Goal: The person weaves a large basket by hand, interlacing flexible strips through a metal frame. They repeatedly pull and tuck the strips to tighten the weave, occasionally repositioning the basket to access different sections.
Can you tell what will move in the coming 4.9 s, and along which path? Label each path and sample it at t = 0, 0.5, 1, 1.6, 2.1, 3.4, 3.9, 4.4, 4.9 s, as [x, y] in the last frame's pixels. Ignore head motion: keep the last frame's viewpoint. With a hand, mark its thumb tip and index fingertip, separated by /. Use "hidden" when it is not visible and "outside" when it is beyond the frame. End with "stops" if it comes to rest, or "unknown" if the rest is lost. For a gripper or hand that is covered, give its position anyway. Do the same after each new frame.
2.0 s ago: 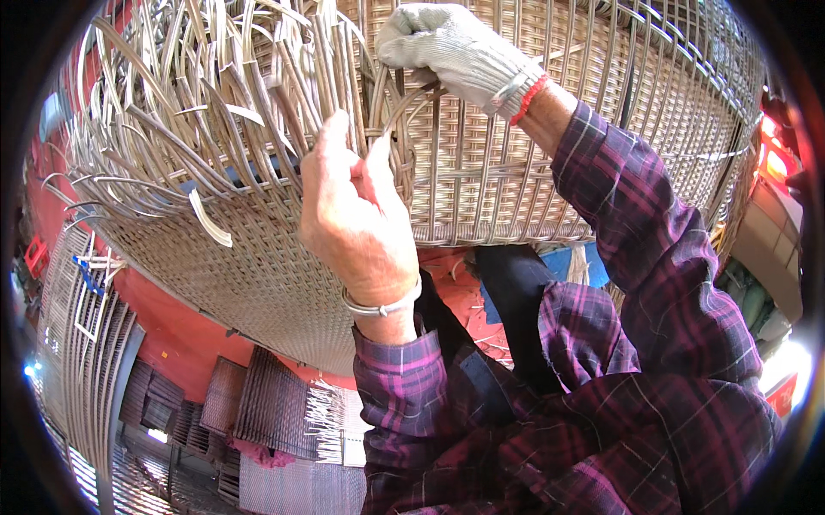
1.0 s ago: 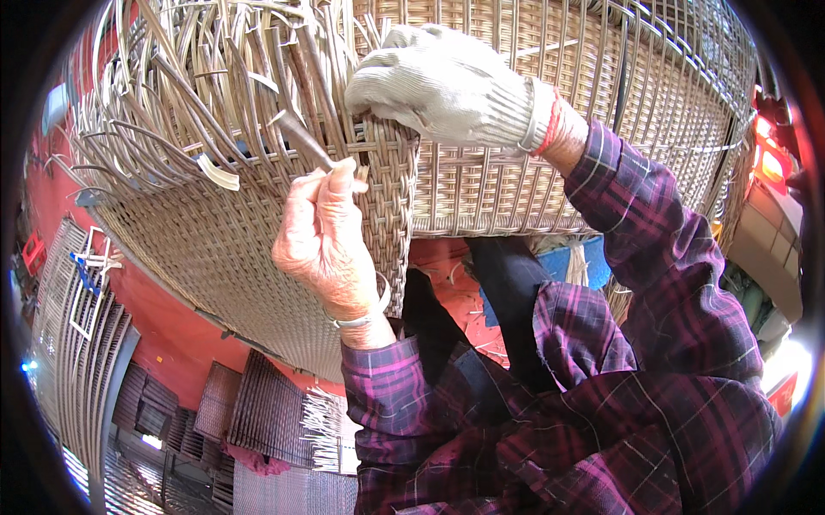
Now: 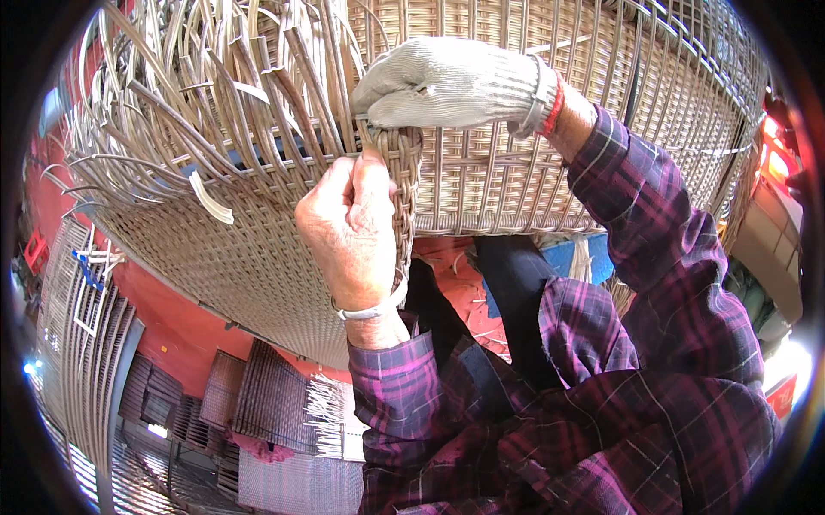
flat brown wicker strip: [366, 136] [376, 112] hidden hidden hidden hidden hidden hidden hidden
flat brown wicker strip: hidden [314, 78] [327, 70] [296, 120] [359, 120] hidden hidden hidden hidden
flat brown wicker strip: hidden hidden hidden hidden hidden [333, 69] [346, 46] [346, 118] [337, 128]
left hand: [367, 154]/[376, 190] [362, 131]/[353, 152] [357, 115]/[330, 93] [335, 131]/[345, 146] [366, 140]/[361, 183] [343, 127]/[322, 108] [352, 83]/[335, 78] [342, 145]/[357, 173] [348, 135]/[355, 172]
right hand: [373, 120]/[358, 110] [373, 82]/[356, 82] [390, 16]/[386, 0] [367, 84]/[357, 68] [363, 94]/[353, 82] [374, 16]/[382, 25] [395, 51]/[378, 36] [357, 85]/[352, 76] [346, 103]/[339, 93]

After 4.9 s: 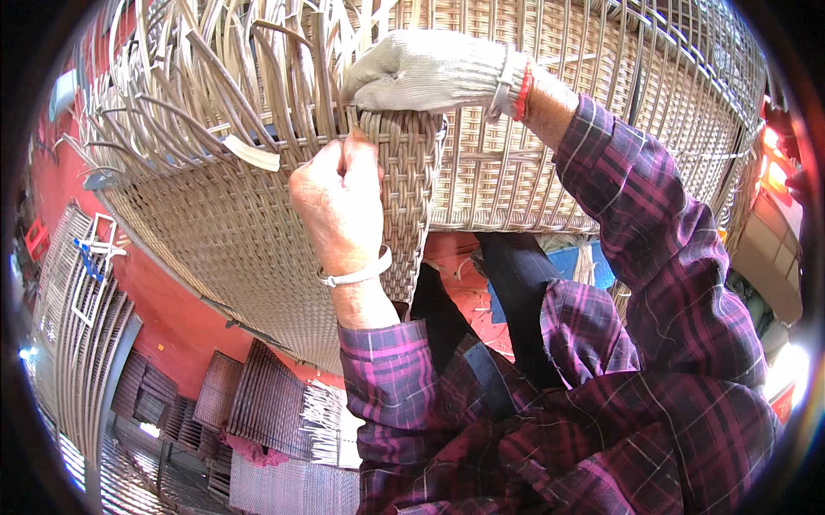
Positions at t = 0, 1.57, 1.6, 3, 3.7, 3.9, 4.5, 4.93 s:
flat brown wicker strip: [320, 71] [320, 71] [320, 71] [346, 107] hidden hidden hidden hidden
flat brown wicker strip: hidden hidden hidden hidden [328, 52] [302, 78] [321, 125] [324, 122]
left hand: [362, 128]/[367, 165] [355, 115]/[330, 113] [358, 108]/[335, 102] [348, 114]/[336, 149] [333, 91]/[314, 84] [323, 100]/[308, 111] [318, 150]/[315, 185] [324, 139]/[329, 173]
right hand: [361, 99]/[354, 91] [386, 25]/[383, 21] [390, 20]/[387, 21] [358, 105]/[331, 105] [371, 5]/outside [348, 39]/[320, 36] [350, 94]/[331, 95] [353, 98]/[329, 99]

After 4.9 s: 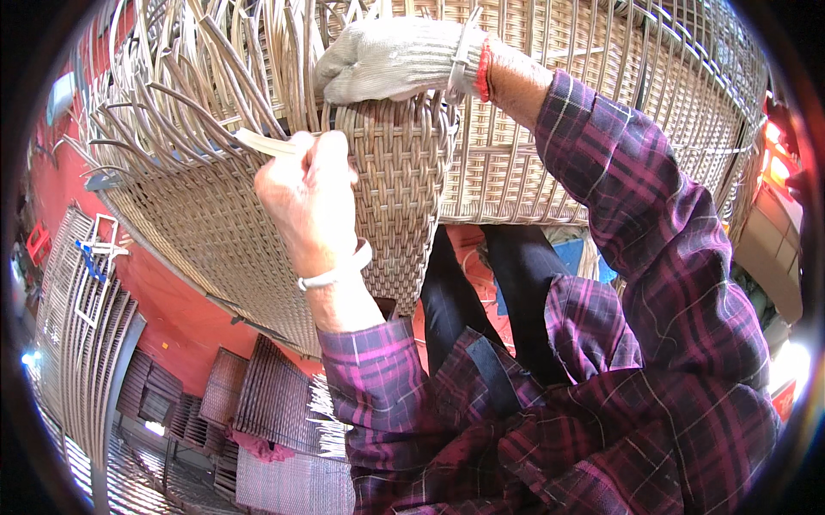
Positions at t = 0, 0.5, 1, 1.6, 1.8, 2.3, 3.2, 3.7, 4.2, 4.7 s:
flat brown wicker strip: [327, 118] [330, 112] [328, 88] hidden hidden hidden hidden hidden hidden hidden
flat brown wicker strip: hidden hidden hidden [307, 60] [310, 89] [320, 117] [316, 96] hidden hidden hidden
left hand: [328, 136]/[334, 170] [339, 131]/[328, 169] [327, 93]/[332, 141] [315, 96]/[301, 94] [320, 99]/[306, 101] [322, 137]/[315, 174] [315, 111]/[306, 137] [317, 130]/[306, 133] [310, 104]/[283, 90] [291, 98]/[275, 100]
right hand: [357, 93]/[332, 95] [329, 93]/[305, 97] [328, 87]/[319, 80] outside [329, 66]/[323, 57] [331, 75]/[336, 67] [312, 92]/[310, 78] [313, 27]/[307, 32] outside [314, 78]/[296, 65]

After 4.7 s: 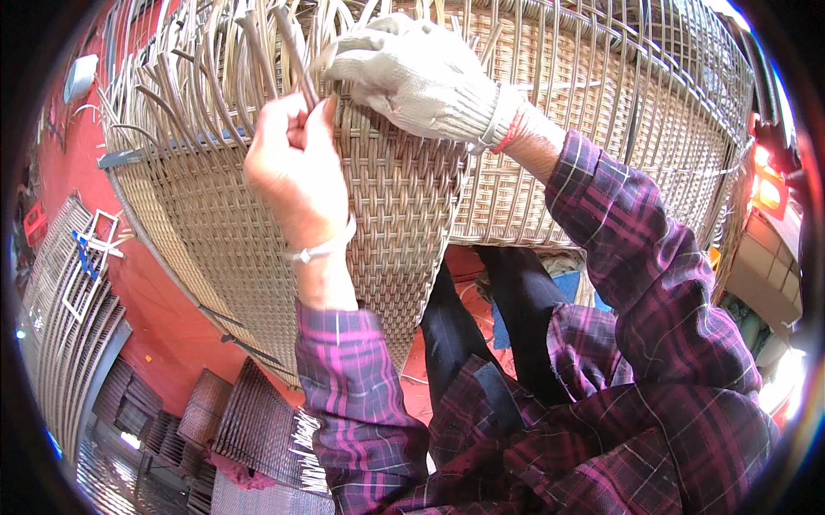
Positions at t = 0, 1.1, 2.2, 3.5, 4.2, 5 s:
flat brown wicker strip: [297, 62] [324, 161] [320, 121] hidden hidden hidden
flat brown wicker strip: hidden hidden hidden [289, 127] [308, 114] [301, 110]
left hand: [326, 104]/[312, 102] [330, 183]/[312, 223] [317, 132]/[305, 138] [291, 149]/[298, 171] [313, 119]/[303, 150] [300, 115]/[301, 138]
right hand: [349, 90]/[334, 75] [328, 108]/[339, 104] [324, 76]/[331, 73] [324, 96]/[318, 83] [328, 99]/[305, 101] [321, 93]/[304, 89]

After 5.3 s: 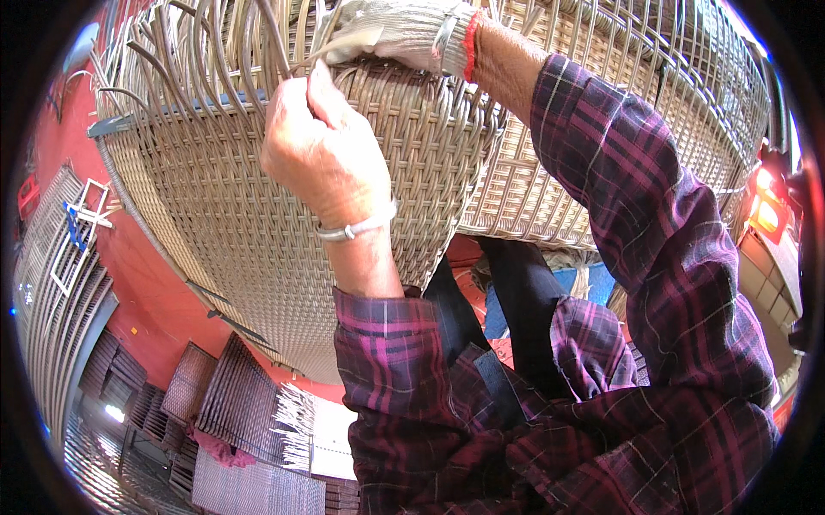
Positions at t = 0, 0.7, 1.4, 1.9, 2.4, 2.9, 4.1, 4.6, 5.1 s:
flat brown wicker strip: hidden [293, 66] [308, 98] [302, 70] hidden hidden hidden hidden hidden
flat brown wicker strip: hidden hidden hidden hidden [266, 44] [197, 81] [290, 72] [277, 84] [276, 98]
left hand: [325, 72]/[321, 91] [302, 76]/[285, 64] [306, 124]/[299, 156] [308, 74]/[299, 111] [294, 80]/[269, 62] [244, 97]/[240, 102] [293, 75]/[278, 108] [277, 90]/[275, 105] [266, 121]/[262, 116]
right hand: [328, 63]/[314, 62] [353, 32]/outside [301, 59]/[292, 55] [318, 65]/[302, 63] outside [321, 75]/[312, 60] [297, 61]/[283, 66] [293, 67]/[272, 73] [287, 75]/[269, 79]

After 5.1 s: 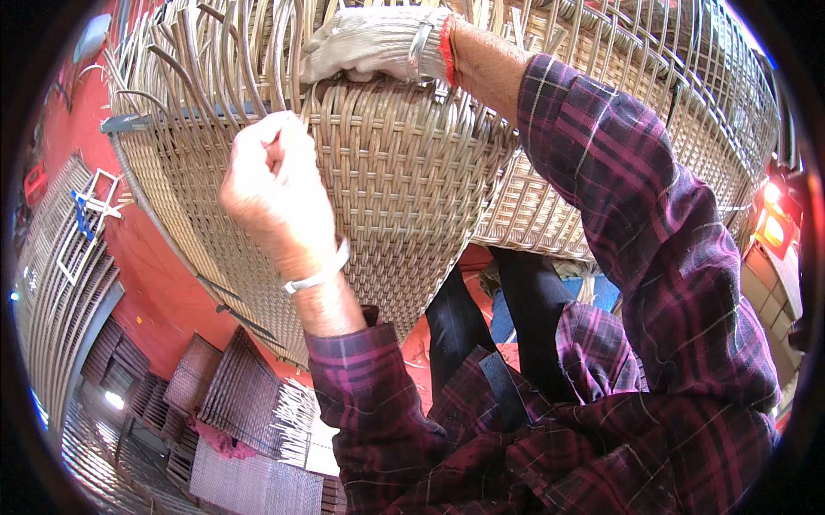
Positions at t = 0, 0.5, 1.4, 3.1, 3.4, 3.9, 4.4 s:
flat brown wicker strip: [302, 103] [321, 71] hidden hidden hidden hidden hidden
flat brown wicker strip: hidden [277, 61] [287, 90] hidden hidden hidden hidden
flat brown wicker strip: hidden hidden hidden [270, 56] [227, 73] [275, 104] [284, 98]
left hand: [291, 125]/[287, 120] [298, 114]/[274, 112] [285, 121]/[285, 154] [284, 79]/[267, 69] [252, 103]/[263, 113] [271, 125]/[270, 168] [284, 108]/[278, 153]
right hand: [310, 78]/[291, 80] [316, 40]/[303, 39] [334, 63]/[339, 54] [328, 0]/[328, 2] [305, 60]/[306, 56] [305, 67]/[282, 64] [305, 75]/[277, 79]

